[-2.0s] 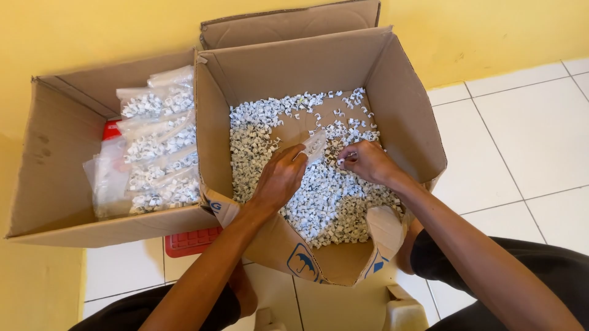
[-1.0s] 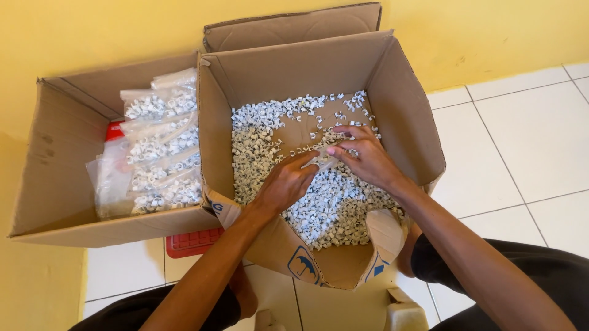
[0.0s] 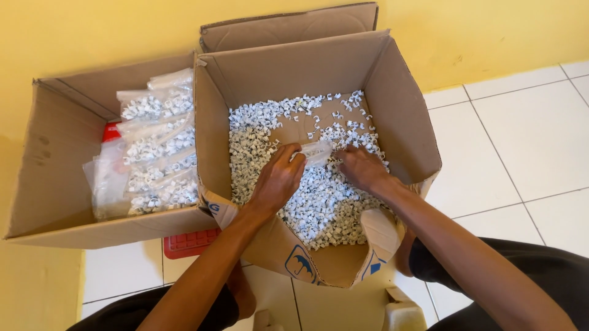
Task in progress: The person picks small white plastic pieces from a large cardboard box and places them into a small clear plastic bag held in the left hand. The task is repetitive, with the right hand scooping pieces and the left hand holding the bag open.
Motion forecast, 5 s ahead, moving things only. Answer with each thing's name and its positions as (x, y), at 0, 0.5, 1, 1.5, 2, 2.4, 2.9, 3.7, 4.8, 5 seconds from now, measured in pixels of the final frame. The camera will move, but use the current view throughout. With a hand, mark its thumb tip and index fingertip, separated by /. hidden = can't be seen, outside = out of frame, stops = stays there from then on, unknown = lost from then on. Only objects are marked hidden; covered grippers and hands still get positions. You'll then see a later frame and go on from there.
small white plastic clip: hidden hidden (338, 155) (340, 153) (337, 134) (334, 137) hidden hidden hidden hidden
right hand: (341, 169)/(337, 161) (344, 177)/(339, 171) (341, 157)/(339, 151) (341, 151)/(341, 152) (339, 138)/(339, 136) (338, 143)/(335, 132) (326, 153)/(321, 140) (335, 186)/(356, 174) (334, 188)/(319, 172) (328, 189)/(318, 171)

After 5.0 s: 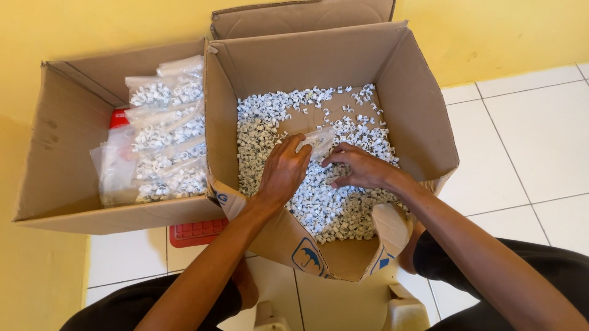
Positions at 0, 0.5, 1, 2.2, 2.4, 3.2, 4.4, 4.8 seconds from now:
small clear plastic bag: (318, 142) (319, 141) (320, 141) (323, 143) (323, 143) (328, 147) (310, 133) (320, 140)
small white plastic clip: hidden hidden hidden (342, 149) (341, 146) (355, 126) hidden hidden
right hand: (335, 184)/(325, 166) (354, 162)/(345, 154) (350, 175)/(344, 166) (342, 156)/(339, 147) (340, 154)/(337, 143) (350, 129)/(360, 123) (336, 179)/(332, 174) (344, 167)/(339, 161)

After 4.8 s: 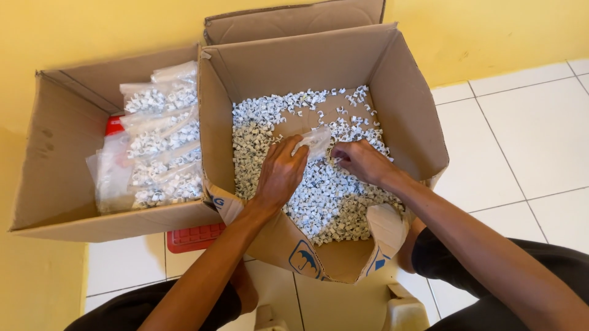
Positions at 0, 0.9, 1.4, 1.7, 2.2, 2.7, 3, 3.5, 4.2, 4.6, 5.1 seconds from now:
small clear plastic bag: (316, 142) (316, 143) (312, 142) (315, 143) (310, 142) (312, 142) (312, 142) (312, 142) (313, 142) (315, 144) (323, 154)
small white plastic clip: hidden (335, 161) (332, 146) (335, 136) hidden hidden hidden hidden hidden hidden hidden
left hand: (305, 154)/(307, 152) (305, 155)/(307, 153) (302, 154)/(304, 151) (302, 156)/(307, 152) (300, 153)/(302, 150) (301, 153)/(304, 150) (302, 153)/(304, 150) (302, 154)/(304, 151) (302, 153)/(305, 150) (303, 155)/(306, 152) (312, 162)/(317, 161)
right hand: (341, 168)/(335, 162) (339, 168)/(336, 165) (336, 154)/(332, 145) (336, 145)/(336, 135) (335, 178)/(328, 168) (328, 180)/(323, 175) (330, 181)/(326, 177) (328, 180)/(325, 178) (334, 162)/(328, 155) (337, 152)/(332, 140) (328, 149)/(329, 126)

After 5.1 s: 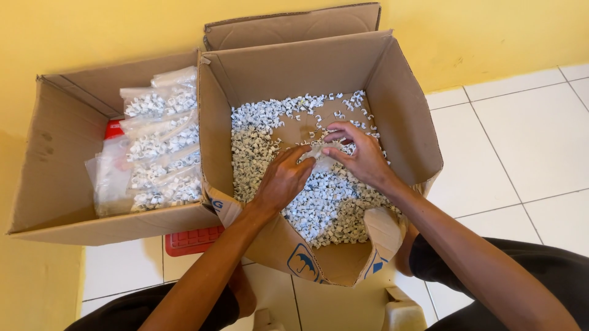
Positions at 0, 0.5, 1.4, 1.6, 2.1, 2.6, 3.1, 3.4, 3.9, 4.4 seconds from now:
small clear plastic bag: (320, 157) (306, 142) (305, 142) (307, 142) (307, 143) (306, 143) (306, 144) (307, 144) (308, 144) (317, 152)
small white plastic clip: hidden hidden hidden hidden hidden hidden hidden hidden (325, 162) (339, 126)
left hand: (310, 165)/(315, 164) (294, 155)/(298, 150) (295, 155)/(298, 152) (295, 155)/(299, 151) (297, 155)/(299, 153) (297, 155)/(299, 152) (297, 155)/(299, 153) (297, 155)/(300, 153) (297, 156)/(300, 152) (306, 162)/(310, 160)
right hand: (325, 152)/(326, 129) (330, 165)/(320, 155) (325, 177)/(321, 176) (326, 177)/(323, 176) (334, 168)/(331, 172) (337, 175)/(335, 175) (343, 182)/(337, 181) (344, 176)/(339, 173) (331, 168)/(327, 163) (340, 134)/(342, 126)

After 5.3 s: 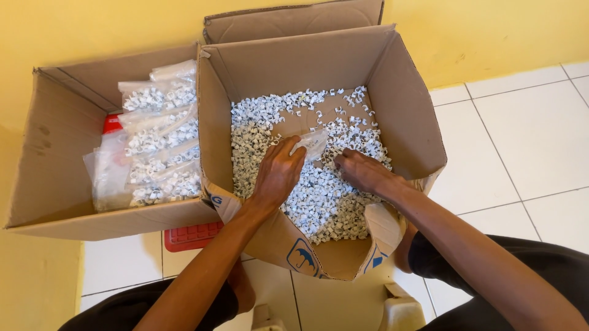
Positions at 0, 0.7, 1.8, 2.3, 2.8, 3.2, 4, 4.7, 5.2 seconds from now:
small clear plastic bag: (314, 143) (313, 143) (323, 154) (308, 141) (309, 142) (310, 142) (310, 143) (312, 145) (322, 155)
small white plastic clip: hidden (333, 164) (335, 136) hidden hidden hidden hidden hidden hidden
small white plastic clip: hidden hidden hidden hidden hidden hidden (337, 158) (337, 148) (326, 140)
left hand: (302, 155)/(305, 154) (301, 156)/(304, 153) (310, 163)/(316, 161) (297, 154)/(301, 151) (298, 154)/(301, 152) (299, 154)/(301, 152) (299, 155)/(301, 153) (299, 156)/(303, 154) (309, 164)/(315, 163)
right hand: (346, 177)/(340, 170) (334, 171)/(333, 165) (336, 141)/(336, 131) (343, 159)/(335, 154) (341, 175)/(338, 171) (343, 168)/(339, 167) (338, 158)/(333, 157) (335, 158)/(334, 151) (327, 146)/(328, 139)

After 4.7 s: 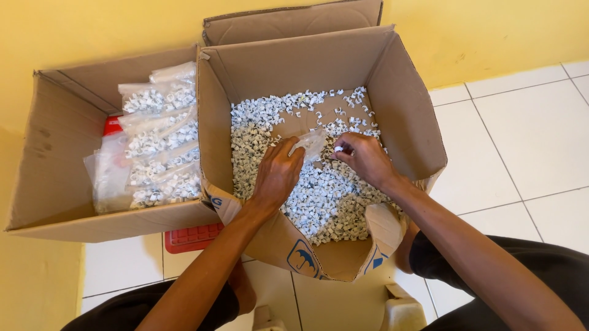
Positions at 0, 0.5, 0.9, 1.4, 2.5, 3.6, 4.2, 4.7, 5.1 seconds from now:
small clear plastic bag: (312, 144) (322, 155) (313, 142) (312, 144) (312, 145) (320, 152) (309, 143) stops
small white plastic clip: (338, 148) (326, 139) hidden hidden hidden hidden hidden hidden hidden
small white plastic clip: hidden hidden hidden hidden (333, 158) (331, 135) hidden hidden hidden
left hand: (300, 156)/(303, 154) (310, 164)/(315, 163) (301, 156)/(304, 153) (301, 156)/(304, 154) (301, 157)/(305, 155) (309, 162)/(313, 159) (298, 156)/(302, 154) stops
right hand: (336, 158)/(335, 151) (327, 146)/(328, 138) (341, 150)/(336, 148) (343, 173)/(342, 172) (337, 158)/(332, 158) (332, 141)/(330, 132) (333, 180)/(320, 173) (331, 176)/(327, 172) (335, 173)/(335, 169)

